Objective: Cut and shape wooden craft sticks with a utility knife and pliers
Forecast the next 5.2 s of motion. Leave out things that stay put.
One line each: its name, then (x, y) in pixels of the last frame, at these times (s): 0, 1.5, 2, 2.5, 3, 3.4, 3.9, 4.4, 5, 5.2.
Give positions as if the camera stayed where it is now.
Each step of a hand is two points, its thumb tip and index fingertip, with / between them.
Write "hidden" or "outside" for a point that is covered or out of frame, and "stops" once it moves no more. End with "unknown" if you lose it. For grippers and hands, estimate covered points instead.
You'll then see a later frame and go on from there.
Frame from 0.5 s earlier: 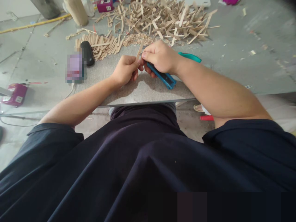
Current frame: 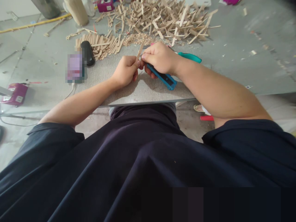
left hand: (140, 61)/(139, 70) (143, 60)/(140, 70) (142, 59)/(140, 69) (141, 61)/(139, 69) (139, 63)/(139, 71) (138, 67)/(138, 75) (139, 65)/(139, 73) (141, 59)/(140, 70) (138, 61)/(136, 64) (137, 60)/(136, 63)
right hand: (140, 59)/(143, 68) (139, 58)/(145, 65) (141, 57)/(144, 65) (141, 59)/(143, 67) (140, 60)/(143, 68) (140, 63)/(144, 69) (138, 59)/(144, 65) (141, 52)/(144, 59) (136, 54)/(142, 64) (138, 55)/(142, 64)

